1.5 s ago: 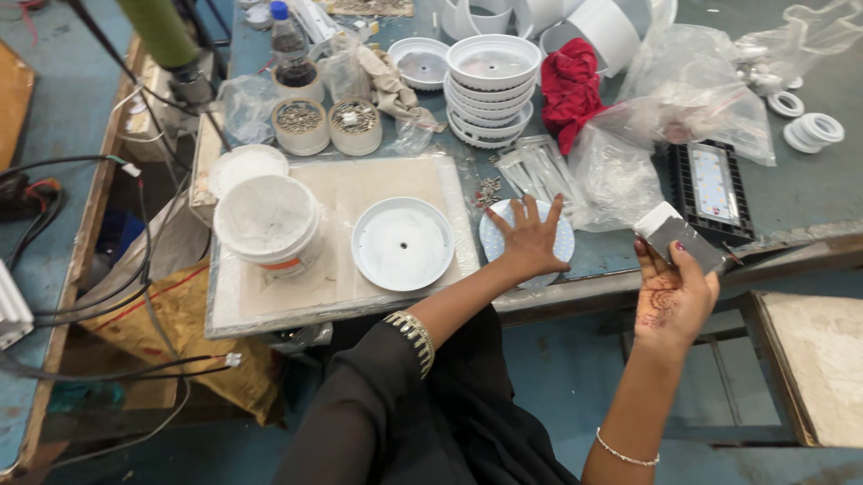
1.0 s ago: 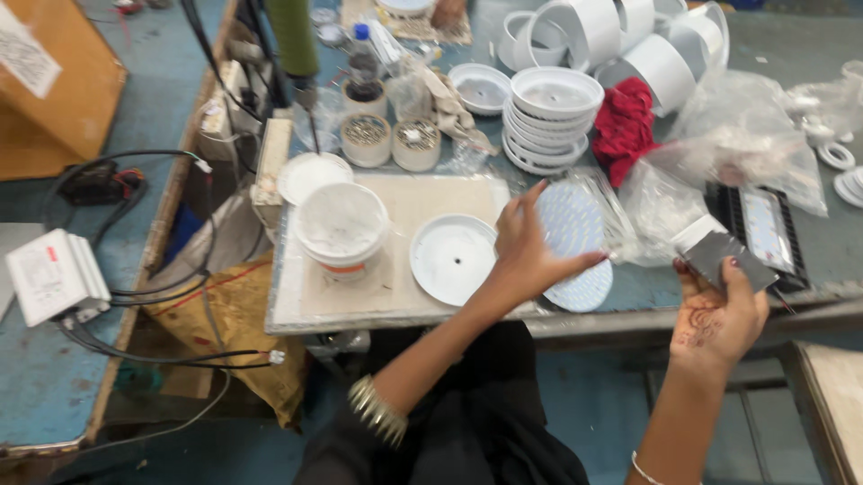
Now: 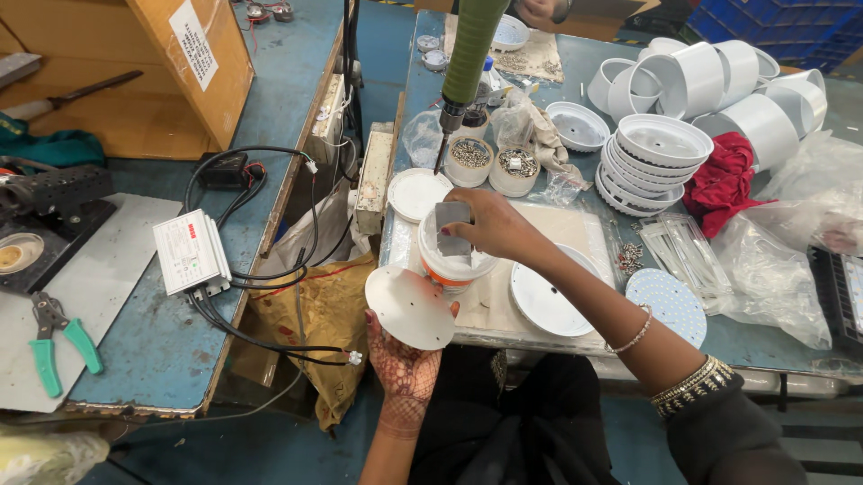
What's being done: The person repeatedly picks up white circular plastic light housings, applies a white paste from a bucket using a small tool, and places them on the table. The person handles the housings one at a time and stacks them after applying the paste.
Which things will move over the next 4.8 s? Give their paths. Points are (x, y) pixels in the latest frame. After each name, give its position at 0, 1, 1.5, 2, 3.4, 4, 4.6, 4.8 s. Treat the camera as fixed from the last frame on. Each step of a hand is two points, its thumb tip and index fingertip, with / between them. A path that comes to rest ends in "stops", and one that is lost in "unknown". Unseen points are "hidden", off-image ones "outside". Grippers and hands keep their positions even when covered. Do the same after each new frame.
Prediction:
grey paste scraper card: (453, 226) (480, 228) (409, 301) (428, 344) (555, 327) (558, 320) (570, 337) (548, 330)
round LED plate: (410, 307) (402, 307) (412, 312) (412, 341) (521, 346) (511, 334) (516, 326) (512, 325)
left hand: (368, 312)/(404, 282) (349, 313)/(387, 277) (360, 327)/(395, 288) (362, 343)/(407, 309) (536, 368)/(499, 295) (492, 333)/(506, 303) (482, 313)/(514, 301) (481, 313)/(512, 301)
right hand: (446, 233)/(447, 212) (493, 238)/(474, 218) (440, 332)/(412, 303) (477, 368)/(444, 352) (543, 329)/(541, 317) (547, 319)/(540, 299) (557, 329)/(550, 314) (553, 331)/(540, 309)

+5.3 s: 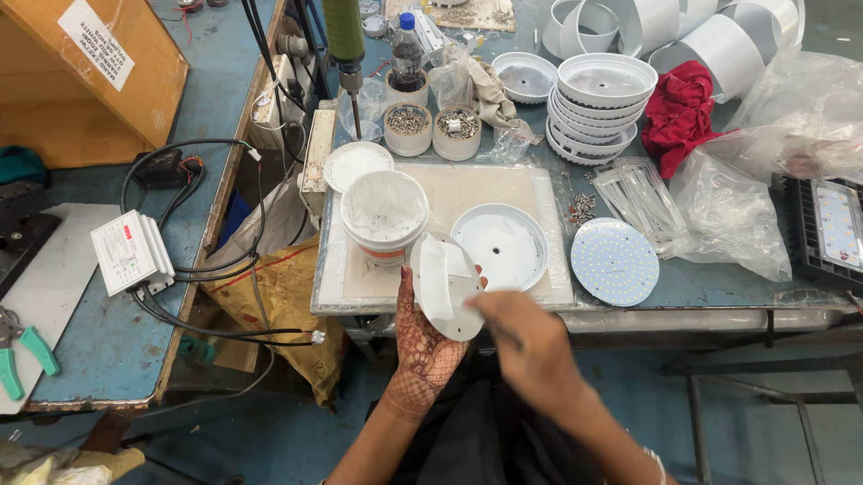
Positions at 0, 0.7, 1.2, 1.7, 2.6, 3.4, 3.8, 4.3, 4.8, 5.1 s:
grey paste scraper card: (496, 325) (500, 321) (500, 307) (524, 298) (515, 271) (509, 260) (477, 317) (664, 278) (734, 304) (712, 253)
round LED plate: (446, 286) (444, 283) (459, 281) (455, 276) (455, 277) (470, 284) (474, 270) (467, 245) (492, 251) (496, 250)
left hand: (402, 271)/(450, 252) (399, 271)/(450, 251) (449, 306)/(440, 236) (454, 308)/(434, 230) (434, 303)/(447, 260) (441, 300)/(469, 271) (439, 279)/(483, 261) (464, 243)/(472, 206) (524, 273)/(525, 236) (516, 289)/(476, 224)
right hand: (492, 320)/(473, 297) (498, 325)/(487, 304) (486, 312)/(488, 293) (504, 307)/(505, 287) (498, 274)/(505, 258) (498, 265)/(507, 256) (483, 331)/(476, 290) (651, 276)/(654, 270) (724, 304)/(732, 297) (703, 251)/(710, 249)

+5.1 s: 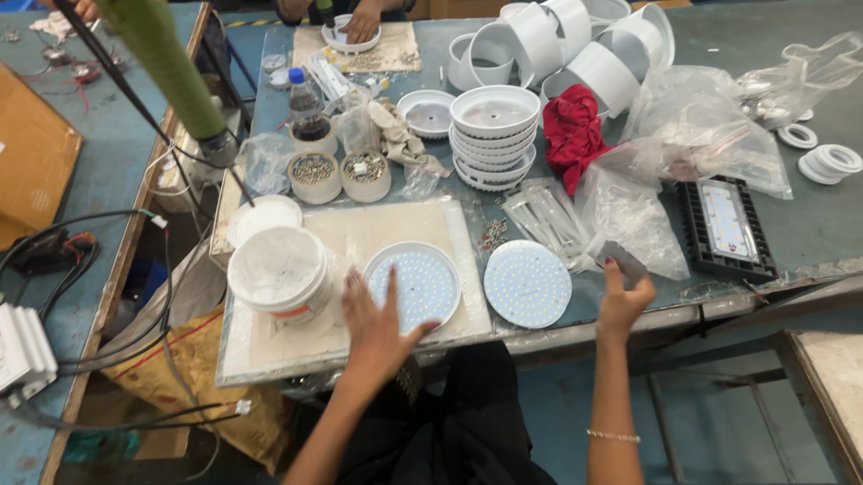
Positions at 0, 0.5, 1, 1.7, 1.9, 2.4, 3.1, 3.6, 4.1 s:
grey paste scraper card: (619, 260) (613, 253) (615, 257) (611, 255) (611, 251) (609, 226) (292, 245) (320, 298) (316, 298)
round LED plate: (413, 287) (411, 242) (416, 75) (426, 98) stops
white round light housing: (413, 288) (410, 243) (418, 79) (427, 104) stops
white round light housing: (495, 110) (495, 110) (495, 110) (496, 109) (495, 107) (428, 277) (397, 297) stops
white paste bucket: (282, 275) (282, 275) (282, 275) (282, 275) (282, 275) (282, 275) (287, 268) (302, 286) (299, 287)
left hand: (436, 324)/(388, 264) (407, 285)/(388, 279) (434, 90)/(410, 82) (502, 139)/(477, 128) (507, 117)/(478, 108) (435, 315)/(409, 295) (324, 303)/(251, 250) (332, 316)/(259, 261) (333, 316)/(260, 261)
right hand: (610, 259)/(617, 256) (607, 252)/(612, 247) (609, 258)/(612, 252) (604, 255)/(606, 251) (608, 250)/(613, 247) (602, 224)/(609, 217) (303, 244)/(292, 236) (337, 290)/(317, 296) (326, 311)/(315, 300)

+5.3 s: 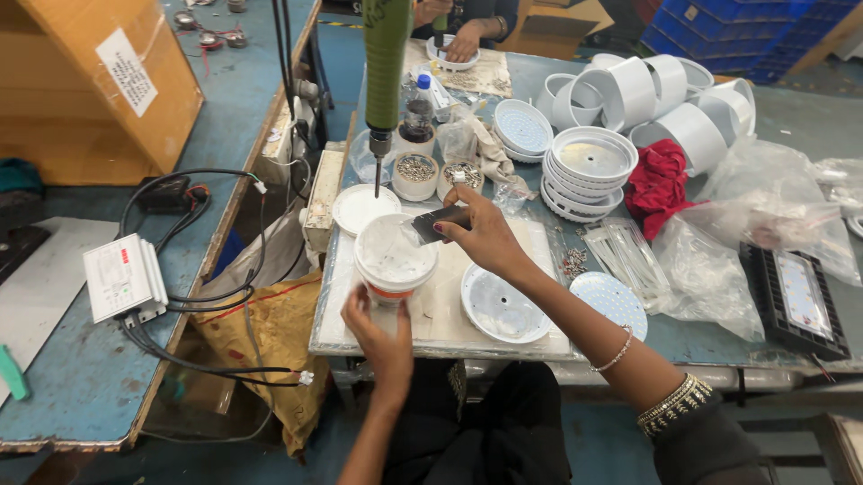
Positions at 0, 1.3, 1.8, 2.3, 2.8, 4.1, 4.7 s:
grey paste scraper card: (438, 224) (525, 294) (563, 323) (553, 286) (524, 320) (558, 336) (537, 354)
white round light housing: (507, 300) (517, 293) (532, 307) (543, 318) (531, 310) (545, 316) (551, 317)
left hand: (410, 305)/(361, 286) (485, 266)/(483, 278) (501, 278)/(490, 262) (534, 297)/(520, 267) (515, 274)/(512, 256) (532, 286)/(527, 263) (540, 298)/(530, 272)
right hand: (440, 228)/(449, 209) (532, 317)/(522, 299) (564, 327)/(556, 309) (546, 285)/(547, 277) (521, 325)/(514, 301) (553, 335)/(550, 319) (534, 359)/(534, 338)

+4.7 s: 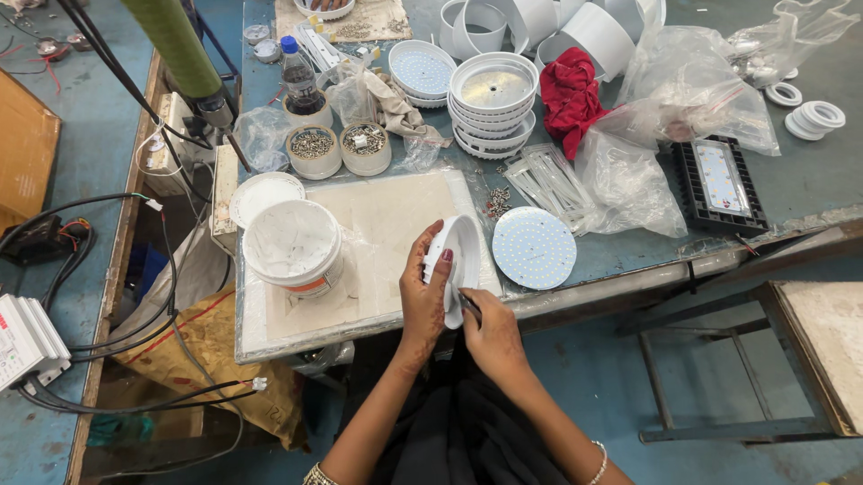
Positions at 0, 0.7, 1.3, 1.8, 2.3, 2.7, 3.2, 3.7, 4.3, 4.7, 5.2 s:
grey paste scraper card: (468, 304) (484, 257) (486, 268) (459, 280) (470, 251) (477, 262) (447, 264) (450, 310) (459, 319) (462, 289) (470, 295)
white round light housing: (453, 271) (447, 278) (442, 280) (443, 281) (449, 288) (444, 286) (440, 283) (440, 278) (439, 276) (439, 276) (445, 280)
left hand: (448, 252)/(439, 226) (437, 266)/(426, 238) (425, 270)/(415, 242) (429, 279)/(418, 250) (450, 298)/(435, 262) (435, 291)/(423, 258) (426, 271)/(420, 244) (406, 248)/(413, 231) (407, 246)/(412, 230) (409, 248)/(412, 231) (419, 256)/(416, 236)
right hand: (465, 310)/(462, 289) (476, 260)/(475, 242) (476, 267)/(475, 251) (465, 285)/(463, 270) (463, 248)/(467, 241) (467, 263)/(469, 255) (440, 267)/(438, 246) (462, 316)/(443, 298) (462, 319)/(448, 301) (470, 299)/(459, 279) (475, 303)/(467, 284)

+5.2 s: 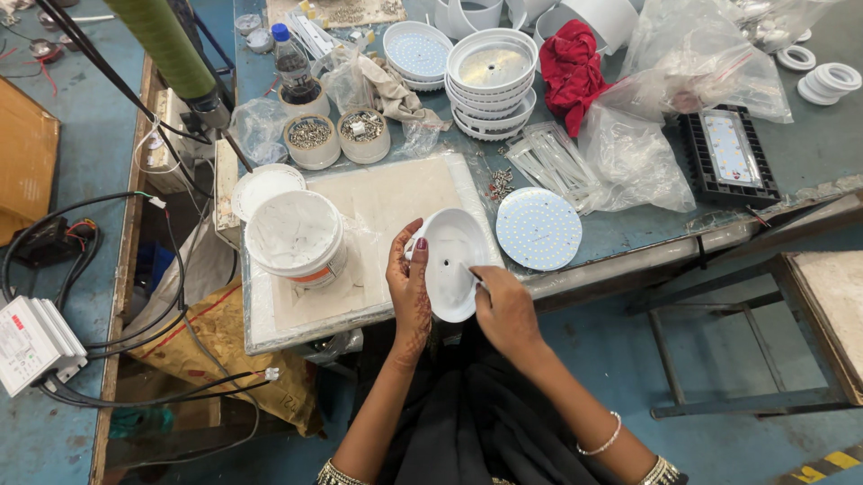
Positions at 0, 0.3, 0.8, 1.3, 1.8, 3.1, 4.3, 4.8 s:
grey paste scraper card: (476, 279) (454, 312) (425, 295) (501, 276) (466, 304) (454, 257) (550, 253) (669, 235)
white round light housing: (450, 264) (450, 267) (447, 268) (453, 266) (449, 264) (446, 274) (431, 239) (426, 237)
left hand: (423, 241)/(420, 222) (418, 252)/(416, 232) (409, 238)/(417, 224) (422, 236)/(424, 221) (427, 245)/(420, 228) (420, 265)/(414, 245) (382, 202)/(402, 209) (563, 266)/(529, 190)
right hand: (481, 286)/(473, 268) (450, 315)/(446, 295) (448, 316)/(423, 291) (502, 282)/(490, 265) (465, 311)/(462, 288) (451, 262)/(451, 250) (542, 257)/(538, 245) (666, 238)/(667, 231)

